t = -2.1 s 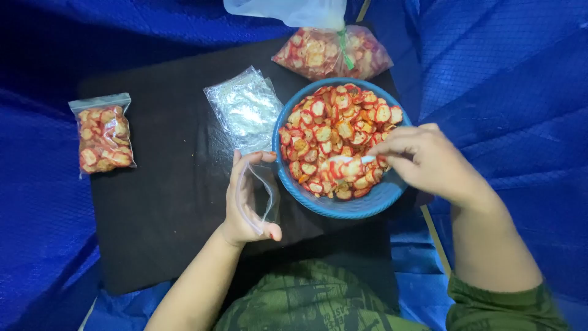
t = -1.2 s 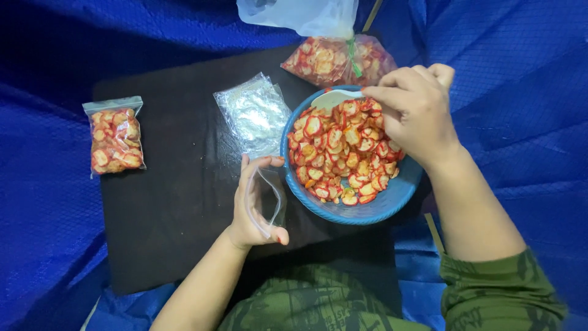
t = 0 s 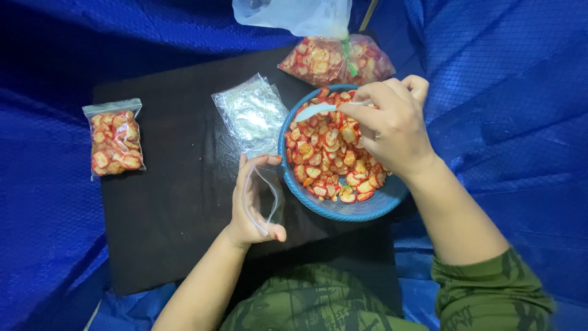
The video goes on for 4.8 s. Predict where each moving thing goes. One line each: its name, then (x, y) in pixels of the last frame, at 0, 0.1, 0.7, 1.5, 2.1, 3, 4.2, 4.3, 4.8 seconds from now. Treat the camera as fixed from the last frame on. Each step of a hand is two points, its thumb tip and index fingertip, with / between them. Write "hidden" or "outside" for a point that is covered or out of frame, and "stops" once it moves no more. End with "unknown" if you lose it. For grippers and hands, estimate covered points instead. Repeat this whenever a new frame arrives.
white plastic spoon: (324, 109) (322, 107) (370, 167) (346, 186) (379, 122) (364, 106) (350, 187) (350, 187) (361, 173)
right hand: (370, 107)/(342, 112) (369, 106)/(339, 110) (413, 179)/(388, 166) (370, 180)/(361, 182) (413, 125)/(398, 120) (391, 114)/(383, 114) (375, 178)/(366, 186) (375, 183)/(366, 184) (390, 167)/(380, 166)

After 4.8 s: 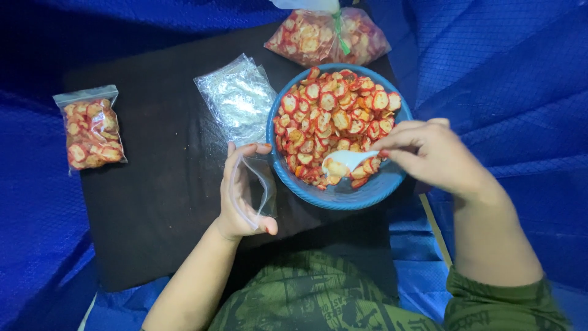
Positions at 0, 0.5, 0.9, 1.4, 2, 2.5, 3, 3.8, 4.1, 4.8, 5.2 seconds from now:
white plastic spoon: (354, 159) (395, 74) (385, 67) (394, 63) (395, 68) (381, 66) (413, 87) (333, 62) (333, 60) (351, 155) (333, 165)
left hand: (273, 232)/(254, 149) (273, 231)/(253, 149) (273, 231)/(253, 149) (272, 232)/(252, 150) (272, 232)/(252, 150) (270, 233)/(252, 149) (269, 233)/(252, 149) (277, 241)/(251, 148) (277, 241)/(251, 147) (270, 233)/(252, 149) (279, 242)/(251, 147)
right hand: (384, 152)/(373, 151) (429, 77)/(416, 73) (417, 69)/(404, 72) (428, 70)/(415, 75) (432, 74)/(416, 82) (419, 73)/(400, 80) (449, 102)/(432, 101) (367, 74)/(352, 69) (373, 69)/(352, 69) (384, 165)/(365, 162) (360, 170)/(352, 166)

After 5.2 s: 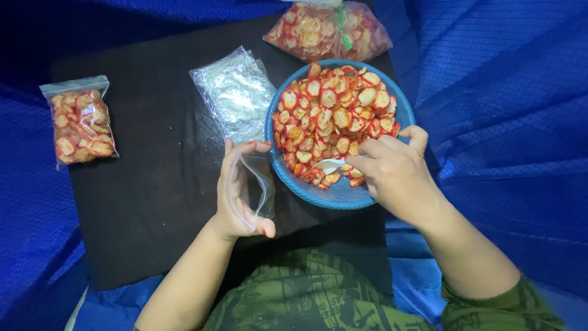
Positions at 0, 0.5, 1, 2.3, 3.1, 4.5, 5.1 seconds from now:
white plastic spoon: (334, 164) (335, 168) (349, 143) (353, 173) (337, 169) (398, 67) (362, 158)
left hand: (280, 242)/(253, 144) (281, 241)/(253, 144) (282, 240)/(253, 143) (279, 242)/(253, 143) (281, 242)/(254, 142) (272, 234)/(254, 146) (273, 233)/(255, 146)
right hand: (362, 169)/(354, 165) (358, 164)/(349, 163) (377, 141)/(367, 137) (376, 176)/(369, 174) (356, 166)/(349, 168) (429, 73)/(418, 73) (398, 154)/(383, 148)

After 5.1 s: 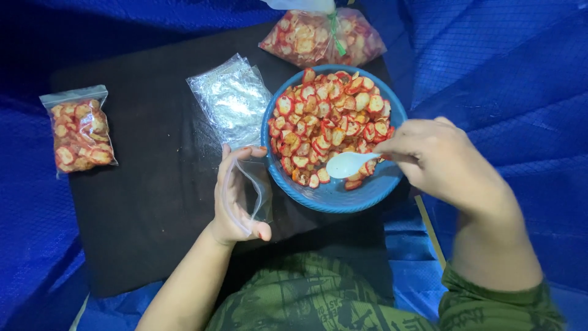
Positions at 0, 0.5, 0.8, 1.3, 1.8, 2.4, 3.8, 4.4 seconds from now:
white plastic spoon: (356, 162) (341, 146) (343, 145) (346, 160) (332, 173) (339, 176) (326, 178) (311, 160)
small clear zip bag: (247, 195) (246, 194) (246, 195) (246, 195) (246, 196) (249, 194) (248, 200) (255, 183)
left hand: (267, 239)/(249, 152) (274, 245)/(249, 149) (274, 245)/(248, 150) (273, 246)/(248, 150) (274, 247)/(247, 149) (286, 239)/(250, 153) (282, 257)/(248, 156) (285, 224)/(257, 148)
right hand: (392, 157)/(378, 151) (370, 145)/(362, 149) (374, 143)/(367, 147) (375, 159)/(366, 161) (357, 174)/(350, 171) (370, 171)/(361, 168) (348, 184)/(344, 179) (362, 158)/(344, 166)

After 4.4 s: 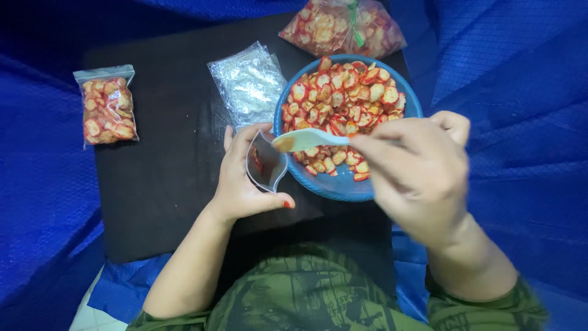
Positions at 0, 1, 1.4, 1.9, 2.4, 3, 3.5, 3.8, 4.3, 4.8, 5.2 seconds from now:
white plastic spoon: (320, 139) (339, 164) (352, 158) (287, 142) (350, 158) (351, 165) (347, 164) (343, 163) (345, 161) (341, 167) (341, 164)
small clear zip bag: (265, 162) (257, 158) (254, 157) (260, 160) (244, 156) (248, 155) (248, 155) (249, 154) (248, 154) (249, 154) (252, 157)
left hand: (290, 204)/(269, 128) (284, 206)/(263, 121) (273, 197)/(264, 123) (277, 201)/(272, 127) (249, 197)/(254, 117) (264, 207)/(253, 111) (263, 206)/(254, 111) (263, 206)/(254, 112) (262, 205)/(253, 111) (260, 207)/(254, 111) (265, 209)/(259, 115)
right hand: (370, 140)/(351, 146) (366, 164)/(359, 164) (385, 160)/(374, 155) (340, 137)/(318, 147) (387, 167)/(376, 174) (372, 176)/(370, 168) (374, 175)/(370, 165) (371, 168)/(364, 162) (373, 166)/(366, 164) (368, 165)/(362, 161) (368, 163)/(360, 158)

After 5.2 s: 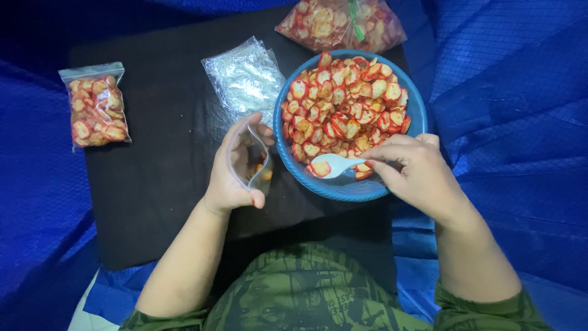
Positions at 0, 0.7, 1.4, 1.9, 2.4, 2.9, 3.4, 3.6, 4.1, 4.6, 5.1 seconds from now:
white plastic spoon: (342, 164) (265, 148) (358, 170) (336, 168) (340, 166) (336, 161) (348, 154) (315, 139) (344, 135) (376, 154) (364, 162)
small clear zip bag: (251, 159) (251, 166) (249, 163) (250, 162) (250, 162) (250, 162) (250, 163) (250, 162) (230, 167) (238, 170) (245, 165)
left hand: (265, 212)/(257, 114) (255, 209)/(261, 119) (257, 209)/(261, 124) (269, 215)/(261, 121) (269, 214)/(260, 120) (270, 214)/(261, 121) (257, 209)/(261, 124) (258, 209)/(261, 123) (228, 214)/(242, 125) (251, 219)/(249, 130) (263, 216)/(255, 121)
right hand: (370, 162)/(362, 157) (321, 134)/(297, 147) (390, 177)/(387, 183) (361, 167)/(352, 166) (365, 167)/(358, 164) (361, 163)/(353, 162) (381, 156)/(372, 152) (360, 137)/(345, 137) (387, 141)/(372, 143) (411, 166)/(402, 171) (390, 164)/(386, 167)

